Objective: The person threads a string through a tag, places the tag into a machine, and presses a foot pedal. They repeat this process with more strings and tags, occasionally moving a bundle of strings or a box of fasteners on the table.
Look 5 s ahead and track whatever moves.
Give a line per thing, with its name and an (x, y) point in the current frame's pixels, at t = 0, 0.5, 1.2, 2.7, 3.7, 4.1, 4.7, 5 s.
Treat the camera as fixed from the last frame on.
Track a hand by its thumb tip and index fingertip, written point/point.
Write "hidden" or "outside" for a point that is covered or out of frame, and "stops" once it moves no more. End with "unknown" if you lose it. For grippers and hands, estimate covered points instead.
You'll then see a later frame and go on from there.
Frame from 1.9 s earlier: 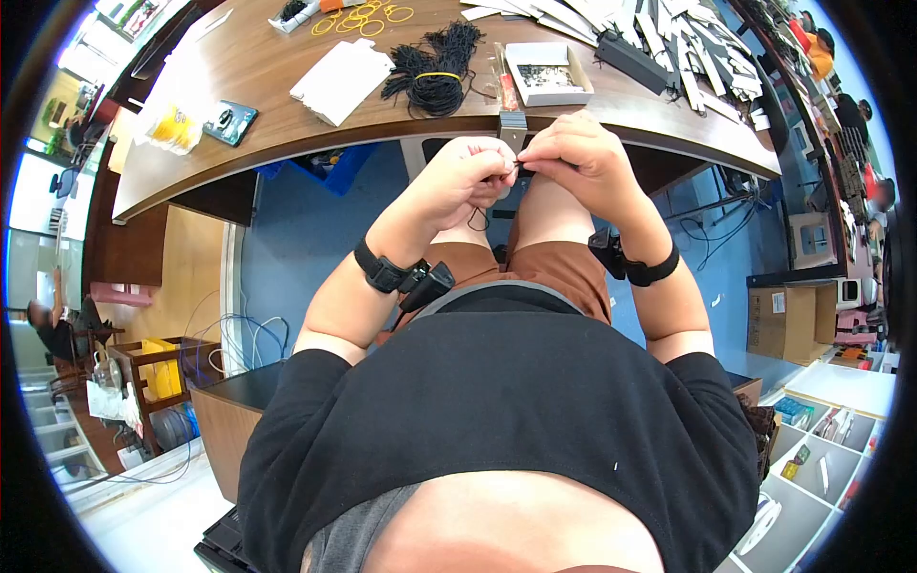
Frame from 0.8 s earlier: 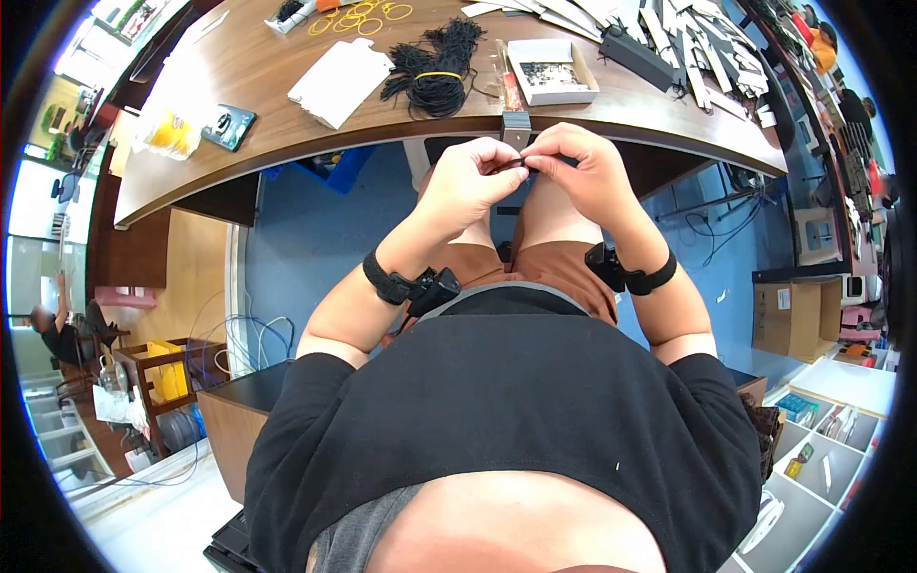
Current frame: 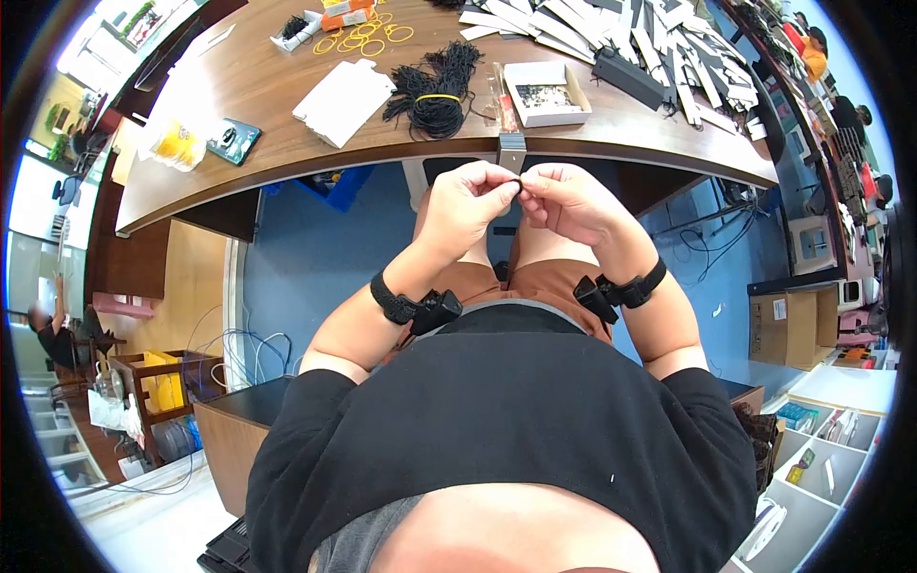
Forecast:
short black string loop: (517, 183) (511, 181) (526, 177) (541, 178) (531, 176) (511, 200) (517, 181) (522, 183)
left hand: (513, 189)/(516, 183) (511, 184)/(510, 182) (518, 176)/(516, 184) (531, 181)/(532, 181) (522, 177)/(520, 176) (517, 184)/(514, 191) (505, 179)/(510, 172) (511, 193)/(518, 195)
right hand: (526, 178)/(529, 194) (529, 174)/(530, 188) (537, 185)/(539, 173) (572, 170)/(564, 172) (547, 177)/(544, 167) (529, 194)/(526, 172) (531, 186)/(528, 184) (535, 170)/(533, 170)

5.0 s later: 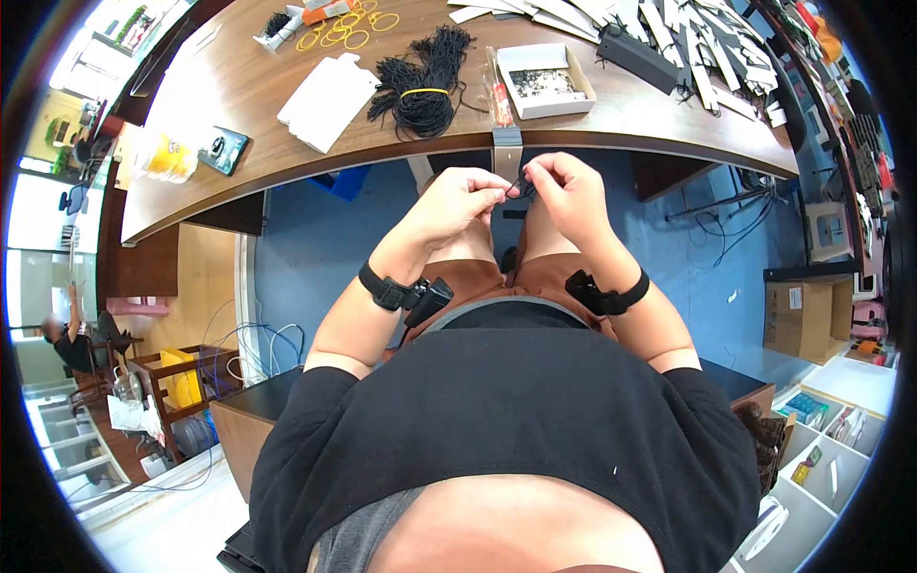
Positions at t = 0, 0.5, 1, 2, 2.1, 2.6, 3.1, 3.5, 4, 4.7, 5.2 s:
white rectangular paper tag: (507, 160) (507, 160) (501, 163) (502, 173) (501, 173) (493, 203) (500, 200) (507, 209) (506, 213) (511, 220) outside
short black string loop: (519, 183) (510, 174) (507, 170) (501, 186) (497, 188) (513, 171) (515, 171) (504, 182) (514, 193) (528, 212) hidden
left hand: (506, 196)/(514, 197) (511, 178)/(516, 176) (507, 178)/(511, 174) (504, 197)/(510, 200) (503, 198)/(509, 201) (486, 199)/(491, 205) (469, 191)/(472, 199) (489, 182)/(500, 183) (503, 216)/(509, 166) (499, 220)/(511, 201) (338, 129)/(314, 114)
right hand: (533, 169)/(531, 169) (512, 193)/(509, 192) (521, 167)/(517, 151) (509, 190)/(512, 183) (508, 195)/(512, 184) (538, 147)/(532, 158) (549, 165)/(523, 154) (510, 196)/(502, 167) (519, 184)/(511, 186) (522, 190)/(517, 188) outside

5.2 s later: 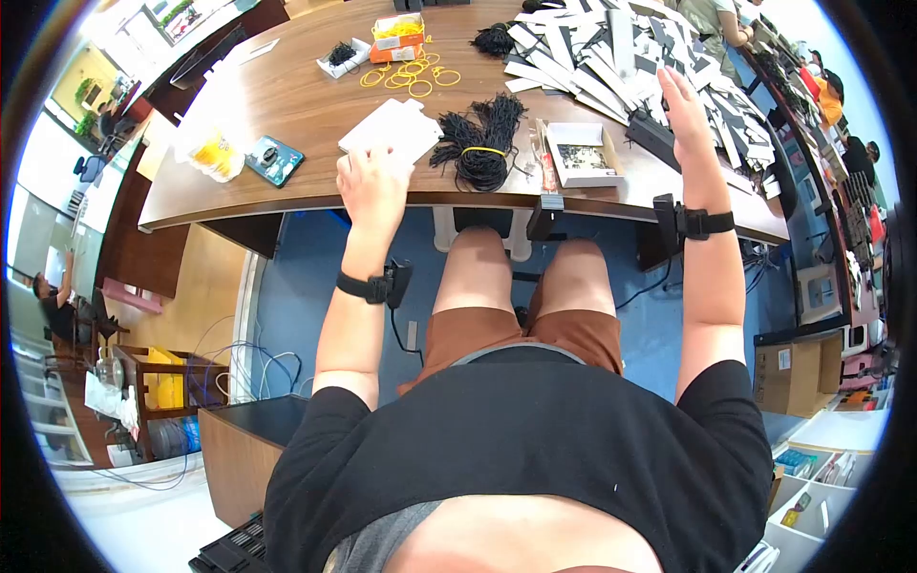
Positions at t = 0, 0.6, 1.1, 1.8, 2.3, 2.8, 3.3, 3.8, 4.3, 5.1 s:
white rectangular paper tag: (396, 140) (542, 213) (544, 253) (544, 238) (598, 225) (547, 245) (558, 248) (545, 221) stops
left hand: (406, 168)/(388, 149) (506, 228)/(499, 222) (542, 254)/(535, 251) (542, 233)/(537, 232) (508, 211)/(512, 220) (536, 233)/(535, 225) (541, 223)/(533, 225) (525, 219)/(521, 221) (496, 537)/(509, 550) (496, 188)/(523, 197)
right hand: (659, 76)/(654, 71) (553, 227)/(542, 221) (553, 253)/(555, 254) (555, 238)/(560, 236) (607, 226)/(601, 231) (556, 245)/(558, 248) (555, 226)/(573, 235) (567, 192)/(574, 197) (496, 159)/(499, 156) (522, 266)/(525, 260)

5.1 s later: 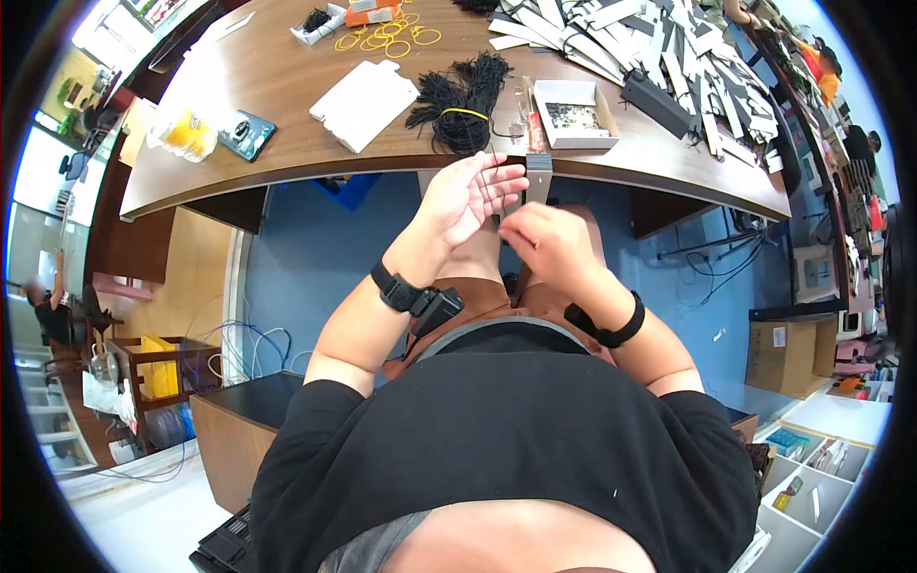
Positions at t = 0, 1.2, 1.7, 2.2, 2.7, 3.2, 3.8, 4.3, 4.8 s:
short black string loop: (500, 193) (550, 191) (558, 204) (510, 234) (529, 176) (536, 179) (534, 177) (537, 180) (537, 188)
tiny metal bead fastener: hidden hidden hidden hidden hidden hidden (584, 101) (558, 177) (548, 186)
left hand: (477, 150)/(507, 160) (547, 199)/(550, 222) (553, 216)/(571, 206) (541, 192)/(548, 201) (526, 186)/(532, 187) (535, 189)/(540, 190) (534, 189)/(537, 188) (532, 189)/(535, 186) (541, 196)/(547, 193)
right hand: (506, 234)/(510, 228) (589, 175)/(552, 177) (570, 186)/(547, 183) (546, 182)/(528, 181) (572, 113)/(574, 114) (566, 112)/(570, 110) (589, 106)/(587, 89) (567, 171)/(567, 159) (557, 188)/(558, 179)

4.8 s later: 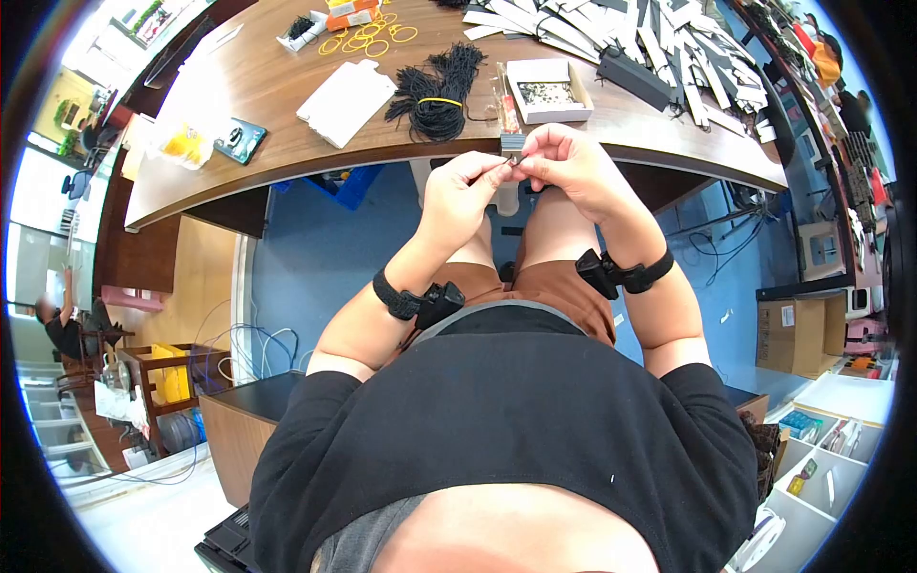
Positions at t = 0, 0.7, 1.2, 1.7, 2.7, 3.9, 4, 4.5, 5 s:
short black string loop: (504, 163) (494, 181) (495, 193) (504, 190) (499, 178) (496, 188) (496, 190) (495, 187) (507, 187)
tiny metal bead fastener: (516, 160) (500, 179) (501, 186) hidden hidden hidden hidden hidden hidden
left hand: (508, 171)/(515, 168) (500, 188)/(502, 186) (495, 198)/(503, 203) (498, 195)/(503, 200) (477, 158)/(485, 170) (502, 198)/(499, 192) (499, 197)/(495, 195) (501, 193)/(502, 187) (503, 193)/(506, 187)
right hand: (524, 162)/(525, 154) (506, 179)/(501, 175) (523, 193)/(507, 174) (526, 200)/(513, 178) (523, 198)/(523, 192) (513, 193)/(512, 186) (515, 193)/(514, 184) (516, 186)/(513, 193) (517, 189)/(519, 202)

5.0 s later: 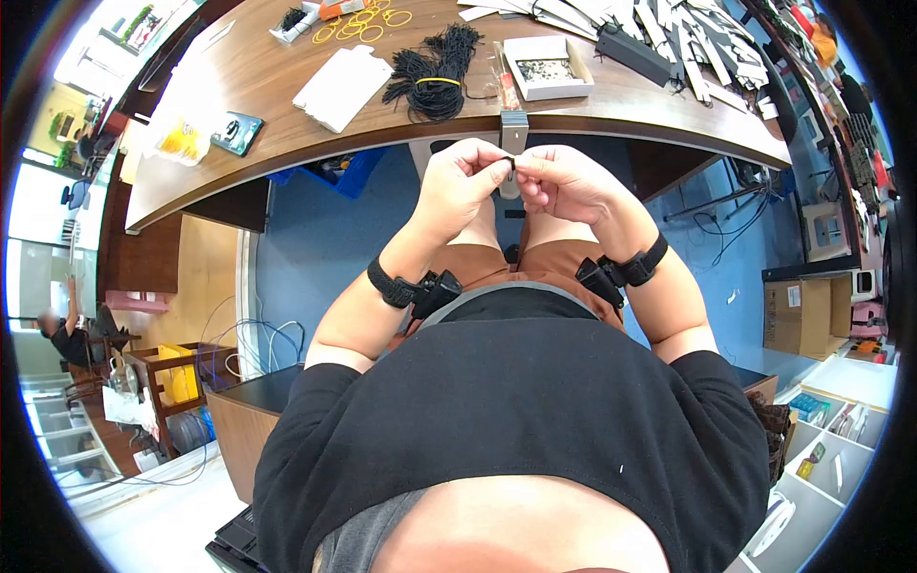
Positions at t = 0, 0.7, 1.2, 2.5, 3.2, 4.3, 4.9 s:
short black string loop: (510, 162) (519, 159) (516, 156) (519, 153) (529, 162) stops
left hand: (506, 168)/(509, 161) (514, 157)/(515, 160) (512, 152)/(512, 156) (510, 153)/(516, 156) (522, 164)/(523, 160) (533, 169)/(533, 170) (522, 162)/(521, 165)
right hand: (520, 163)/(522, 176) (526, 163)/(529, 160) (535, 165)/(532, 156) (530, 163)/(530, 152) (547, 155)/(551, 153) (543, 177)/(538, 162) (541, 177)/(546, 158)

